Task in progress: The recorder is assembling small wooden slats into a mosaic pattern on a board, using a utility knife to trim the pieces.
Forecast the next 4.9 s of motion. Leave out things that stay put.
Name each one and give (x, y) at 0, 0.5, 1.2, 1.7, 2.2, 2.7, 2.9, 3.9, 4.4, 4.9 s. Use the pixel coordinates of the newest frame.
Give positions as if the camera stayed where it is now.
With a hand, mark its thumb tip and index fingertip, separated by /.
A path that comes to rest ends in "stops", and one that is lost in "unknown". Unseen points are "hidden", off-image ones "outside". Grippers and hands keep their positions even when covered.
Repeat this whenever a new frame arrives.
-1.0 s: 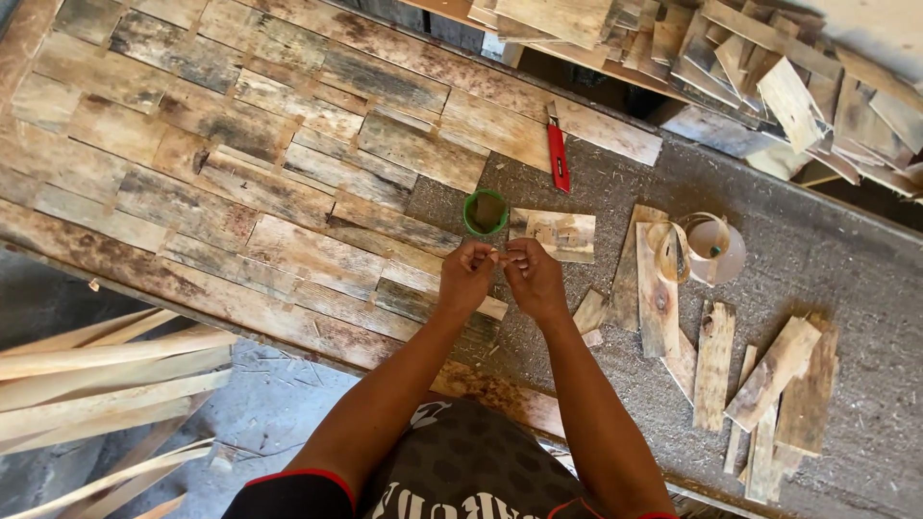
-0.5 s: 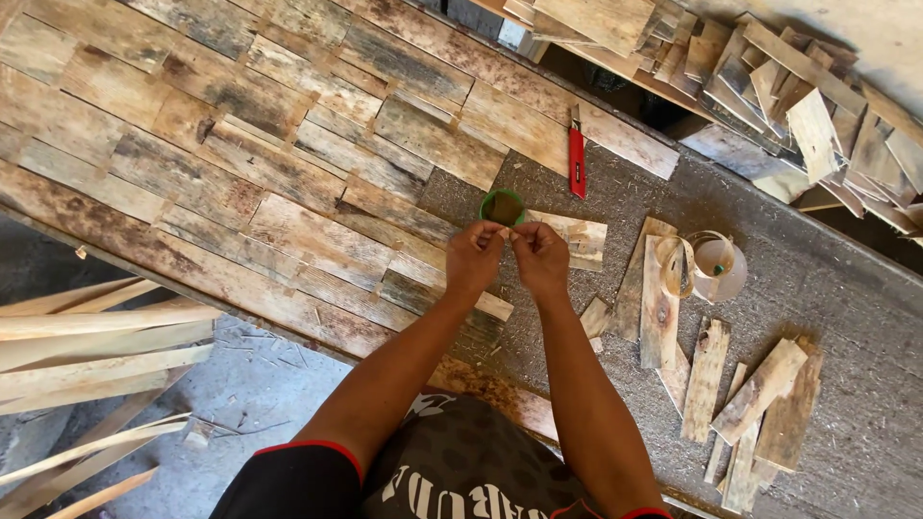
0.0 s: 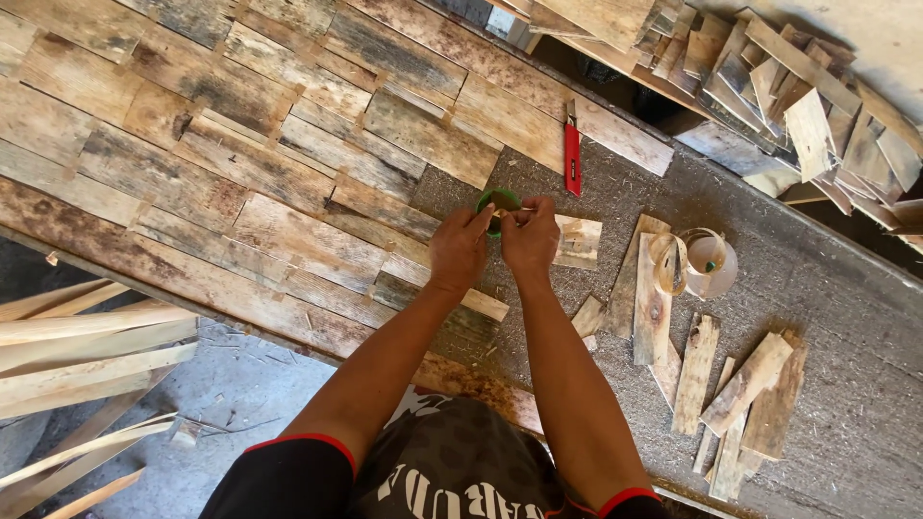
small strip of brown paper tape: (502, 213) (518, 211) (511, 212) (505, 214) (502, 209) (497, 209) (500, 209) (497, 140) (486, 77) (479, 64)
left hand: (483, 226)/(491, 206) (499, 206)/(464, 187) (494, 198)/(463, 186) (495, 211)/(483, 174) (489, 208)/(477, 181) (491, 208)/(481, 184) (491, 211)/(481, 184) (465, 156)/(448, 142) (472, 110)/(466, 77) (471, 96)/(469, 73)
right hand: (505, 214)/(525, 204) (505, 209)/(531, 202) (521, 218)/(543, 209) (518, 215)/(538, 199) (528, 211)/(543, 196) (507, 206)/(515, 207) (513, 206)/(516, 205) (512, 138)/(516, 137) (492, 79)/(495, 80) (487, 56)/(488, 61)

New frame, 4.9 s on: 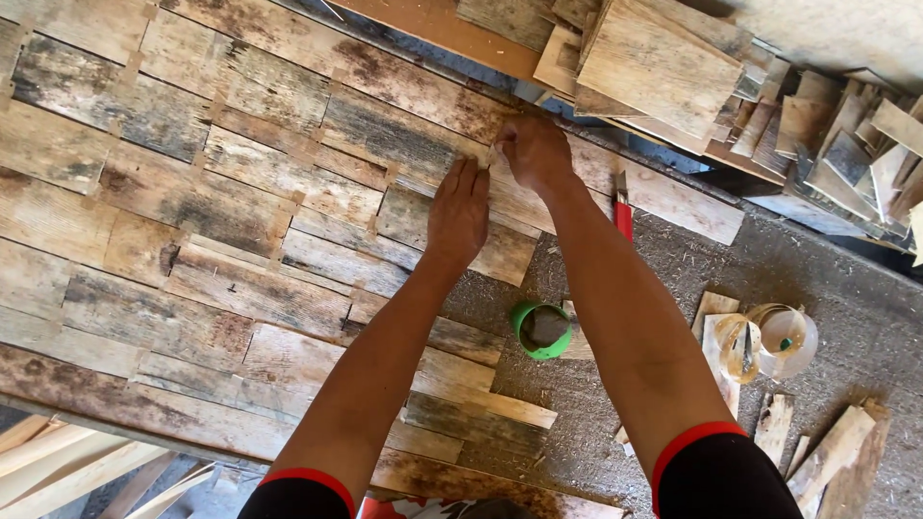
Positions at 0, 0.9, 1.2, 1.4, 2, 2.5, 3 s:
left hand: (483, 196)/(480, 168) (494, 193)/(480, 151) (494, 192)/(478, 149) (495, 191)/(478, 147) (494, 192)/(477, 146) (471, 194)/(467, 135) (467, 205)/(470, 141)
right hand: (500, 145)/(503, 148) (493, 143)/(498, 140) (500, 127)/(511, 126) (488, 133)/(509, 130) (488, 133)/(509, 130) (493, 154)/(515, 133) (499, 140)/(522, 137)

